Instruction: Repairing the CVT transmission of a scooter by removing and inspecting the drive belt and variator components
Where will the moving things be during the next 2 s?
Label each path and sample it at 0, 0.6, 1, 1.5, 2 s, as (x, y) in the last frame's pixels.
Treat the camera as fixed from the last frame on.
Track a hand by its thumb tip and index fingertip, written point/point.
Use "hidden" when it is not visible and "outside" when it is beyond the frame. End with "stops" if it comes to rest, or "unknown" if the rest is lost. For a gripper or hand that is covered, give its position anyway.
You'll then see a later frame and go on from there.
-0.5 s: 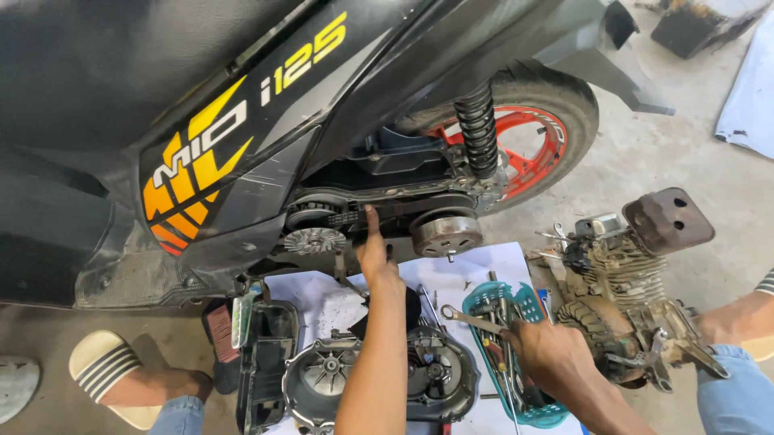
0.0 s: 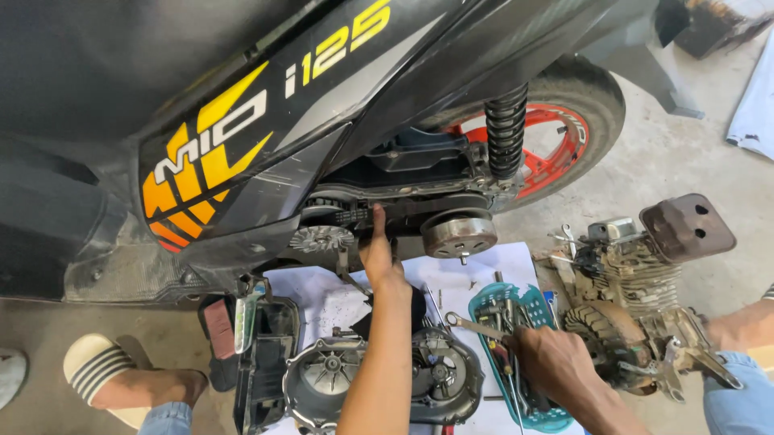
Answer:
left hand: (376, 213)/(376, 213) (409, 210)/(405, 210) (406, 213)/(405, 217) (378, 216)/(371, 219) (378, 214)/(377, 229)

